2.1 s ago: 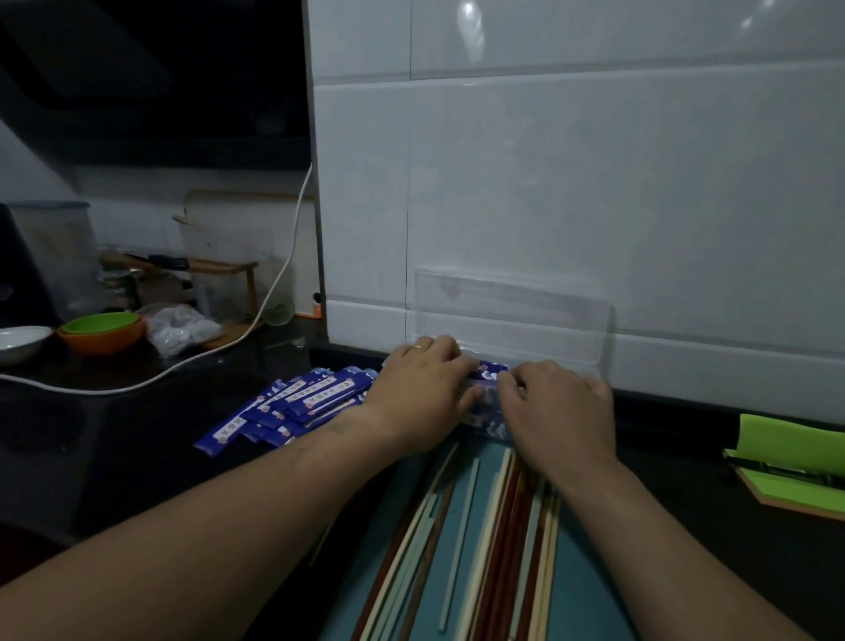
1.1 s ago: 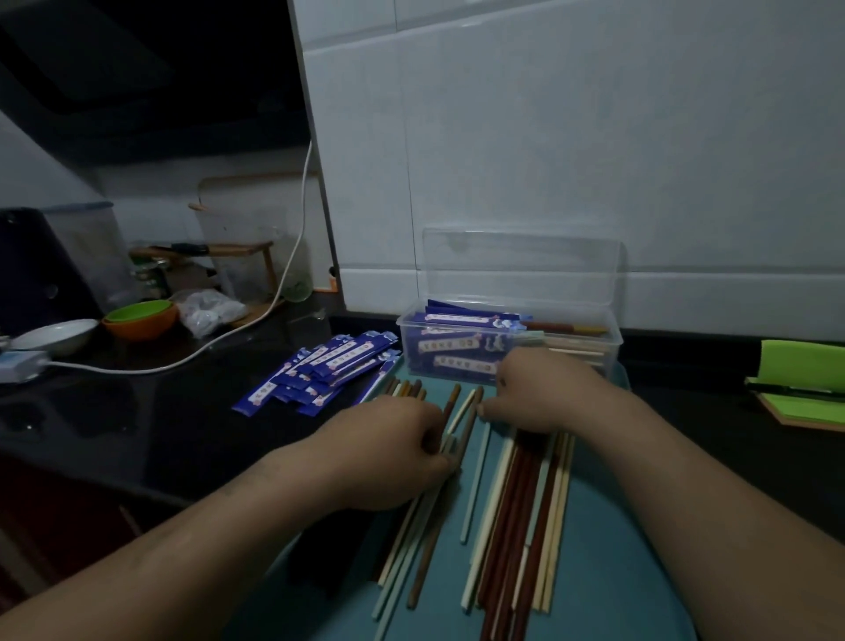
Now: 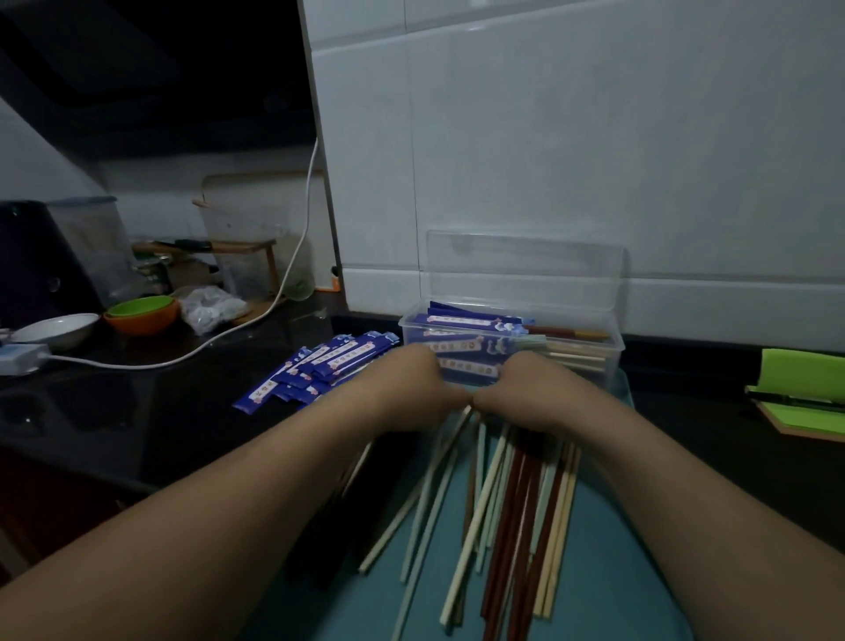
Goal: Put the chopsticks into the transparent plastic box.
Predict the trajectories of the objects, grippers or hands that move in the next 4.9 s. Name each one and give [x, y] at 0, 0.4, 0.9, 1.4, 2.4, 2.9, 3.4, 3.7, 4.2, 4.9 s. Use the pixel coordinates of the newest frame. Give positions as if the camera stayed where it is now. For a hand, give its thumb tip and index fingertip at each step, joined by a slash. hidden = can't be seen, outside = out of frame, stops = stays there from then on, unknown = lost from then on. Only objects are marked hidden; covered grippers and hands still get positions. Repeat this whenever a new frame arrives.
short mint-green chopstick pair: [449, 489] [460, 437] [465, 450] [471, 350] [466, 363] [468, 361] [485, 342] [487, 344] [545, 300] [482, 331]
blue paper chopstick sleeve: hidden hidden hidden hidden [375, 353] [356, 341] [453, 361] [456, 357] [441, 368] [456, 354]
left hand: [472, 393]/[458, 401] [467, 352]/[469, 376] [452, 350]/[455, 358] [451, 377]/[463, 400] [380, 362]/[360, 368] [357, 346]/[347, 348] [447, 367]/[447, 373] [468, 364]/[468, 353] [448, 371]/[454, 368] [472, 356]/[475, 336]
right hand: [470, 400]/[478, 399] [468, 349]/[463, 372] [452, 375]/[447, 391] [478, 312]/[472, 328] [473, 319]/[462, 349] [477, 315]/[466, 347] [489, 305]/[472, 334] [482, 309]/[475, 343] [581, 253]/[548, 286] [477, 297]/[455, 332]

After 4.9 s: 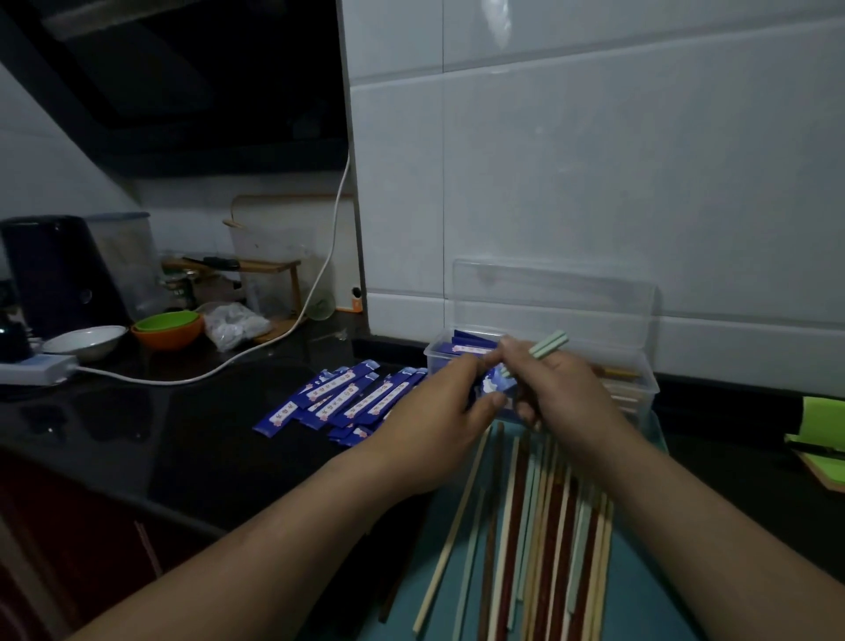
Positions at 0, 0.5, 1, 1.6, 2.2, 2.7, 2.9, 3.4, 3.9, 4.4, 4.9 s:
short mint-green chopstick pair: [515, 367] [512, 372] [530, 362] hidden hidden [567, 364] stops
blue paper chopstick sleeve: [486, 389] [485, 388] [487, 377] [520, 352] [504, 351] stops
pale bamboo chopstick pair: [450, 535] [450, 535] [450, 535] [450, 535] [450, 535] [452, 537] [440, 525] [442, 512] [467, 515] [481, 511] [431, 496]
left hand: [504, 393]/[506, 372] [503, 392]/[498, 372] [495, 395]/[494, 363] [509, 331]/[522, 320] [481, 353]/[486, 334] [491, 449]/[476, 447] [490, 450]/[470, 450] [495, 434]/[472, 445] [500, 447]/[485, 436] [497, 413]/[487, 439] [498, 385]/[506, 427]
right hand: [510, 333]/[485, 366] [496, 353]/[496, 378] [516, 346]/[510, 363] [554, 337]/[546, 329] [546, 346]/[541, 350] [501, 412]/[505, 423] [503, 433]/[526, 447] [491, 437]/[504, 433] [510, 436]/[523, 437] [508, 398]/[506, 413] [494, 368]/[489, 402]

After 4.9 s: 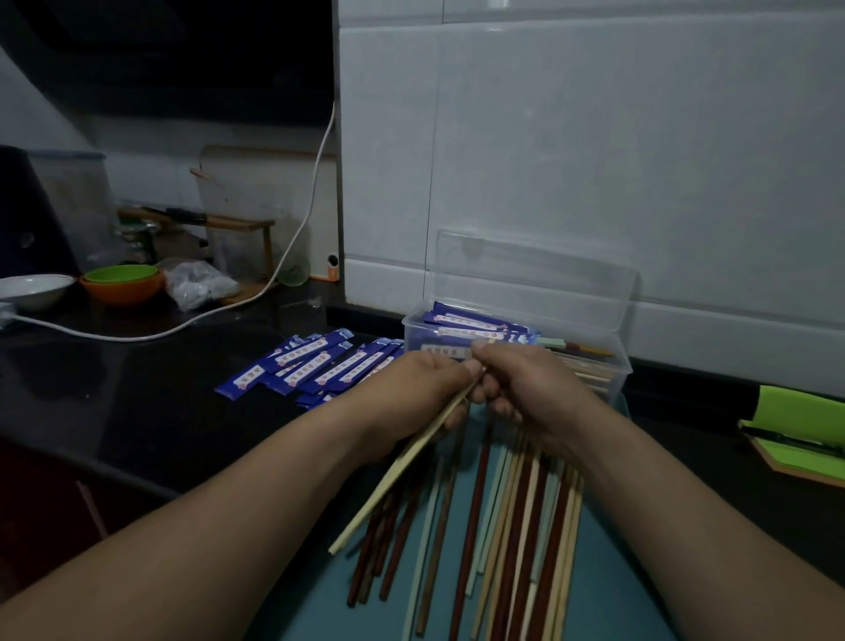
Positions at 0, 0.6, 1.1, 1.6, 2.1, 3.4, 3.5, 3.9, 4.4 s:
pale bamboo chopstick pair: [407, 460] [517, 338] [514, 330] [510, 344] [514, 342] [537, 328] [545, 323] [592, 309] [599, 307]
blue paper chopstick sleeve: hidden hidden hidden hidden [319, 341] [455, 359] stops
left hand: [477, 357]/[483, 399] [465, 353]/[472, 400] [417, 319]/[426, 354] [395, 314]/[410, 348] [357, 358]/[352, 346] [471, 378]/[467, 352] [467, 373]/[464, 353] [458, 371]/[463, 357] [470, 364]/[469, 359]
right hand: [474, 340]/[467, 374] [548, 293]/[522, 321] [495, 315]/[484, 334] [456, 346]/[452, 356] [467, 341]/[458, 362] [485, 333]/[477, 362] [496, 325]/[482, 358] [563, 293]/[529, 325] [568, 288]/[533, 321]

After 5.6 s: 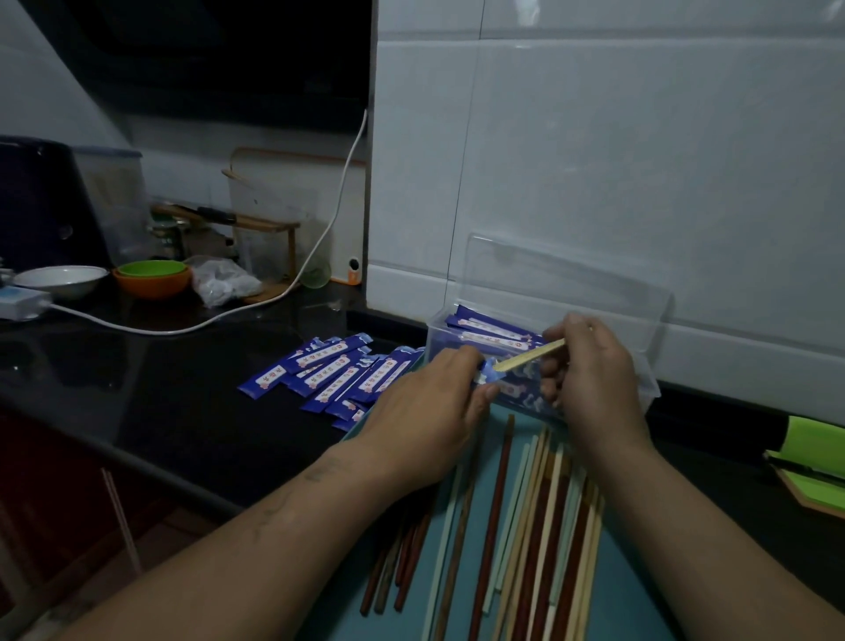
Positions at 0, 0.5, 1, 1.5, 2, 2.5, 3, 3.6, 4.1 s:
pale bamboo chopstick pair: [522, 358] [520, 358] [580, 313] [559, 342] hidden hidden hidden hidden hidden
blue paper chopstick sleeve: [479, 373] [484, 373] [511, 310] [498, 341] stops
short mint-green chopstick pair: [508, 522] [508, 522] [508, 522] [508, 522] [508, 522] [508, 522] [508, 522] [483, 513] [482, 507]
dark red chopstick: [492, 526] [492, 526] [492, 526] [492, 526] [492, 526] [492, 526] [479, 530] [470, 525] [470, 525]
left hand: [496, 384]/[488, 376] [495, 381]/[495, 358] [477, 366]/[472, 308] [485, 384]/[481, 322] [487, 392]/[485, 330] [519, 429]/[502, 437] [508, 445]/[499, 439] [523, 469]/[500, 457] [516, 448]/[494, 451]
right hand: [574, 318]/[548, 332] [556, 323]/[539, 336] [664, 298]/[634, 308] [590, 325]/[598, 317] [561, 332]/[559, 363] [519, 328]/[530, 375] [524, 429]/[542, 432] [520, 430]/[530, 437] [522, 428]/[523, 432]

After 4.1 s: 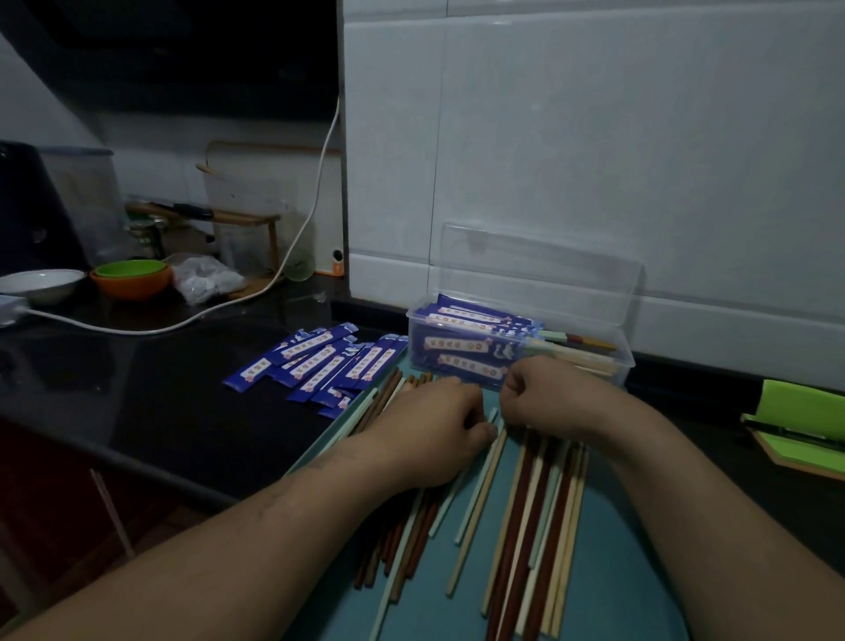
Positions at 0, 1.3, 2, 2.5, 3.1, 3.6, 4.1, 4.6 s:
short mint-green chopstick pair: [466, 482] [461, 494] [492, 348] [475, 366] [481, 363] [492, 356] [530, 327] [585, 302]
blue paper chopstick sleeve: hidden hidden hidden [325, 337] [374, 302] [461, 346] [459, 350] [468, 352]
left hand: [499, 425]/[478, 429] [504, 431]/[473, 433] [481, 351]/[492, 379] [365, 352]/[355, 350] [363, 314]/[352, 319] [477, 357]/[454, 354] [474, 360]/[464, 352] [473, 370]/[465, 365]
right hand: [505, 406]/[506, 410] [495, 400]/[512, 422] [511, 300]/[498, 327] [493, 318]/[482, 345] [498, 314]/[486, 342] [496, 315]/[489, 343] [550, 280]/[531, 312] [632, 264]/[601, 289]

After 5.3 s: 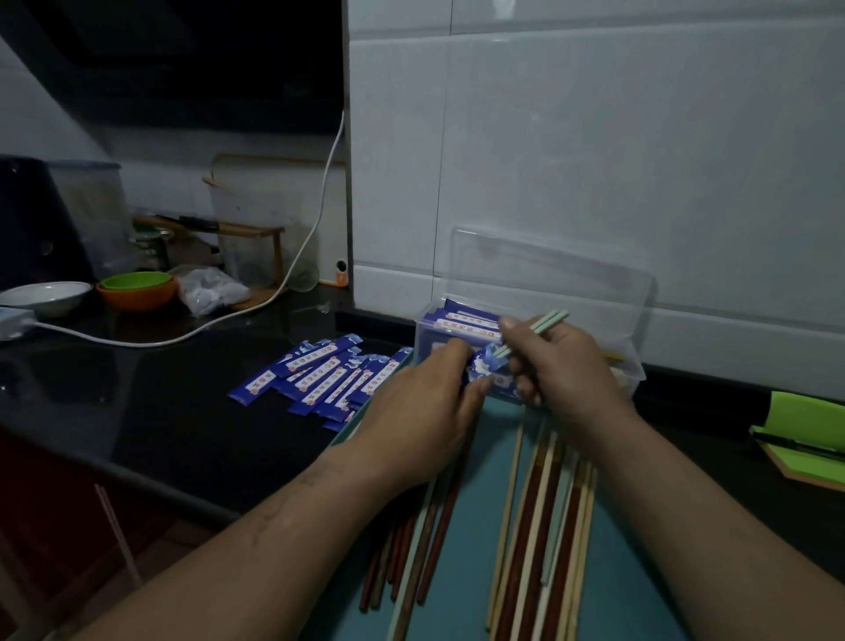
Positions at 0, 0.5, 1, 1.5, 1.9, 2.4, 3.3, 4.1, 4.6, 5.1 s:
short mint-green chopstick pair: [512, 344] [504, 353] [526, 334] [561, 319] hidden hidden [561, 349] stops
blue paper chopstick sleeve: [478, 367] [479, 367] [482, 345] [500, 316] [484, 333] stops
blue paper chopstick sleeve: hidden hidden hidden hidden hidden hidden [355, 367] [379, 335] [457, 392] [473, 390]
dark red chopstick: [450, 505] [450, 505] [450, 505] [450, 505] [450, 505] [450, 505] [452, 507] [453, 506] [460, 514] [493, 537]
left hand: [490, 379]/[482, 378] [489, 378]/[485, 369] [465, 362]/[466, 321] [455, 349]/[439, 294] [466, 363]/[462, 317] [460, 365]/[463, 347] [373, 387]/[361, 371] [372, 335]/[364, 325] [448, 376]/[451, 390] [445, 412]/[421, 405]
right hand: [509, 314]/[504, 344] [523, 313]/[493, 345] [523, 316]/[526, 326] [563, 307]/[571, 310] [554, 322]/[554, 344] [530, 313]/[523, 326] [465, 416]/[468, 413] [463, 412]/[463, 408] [457, 382]/[466, 401] [475, 373]/[479, 405]

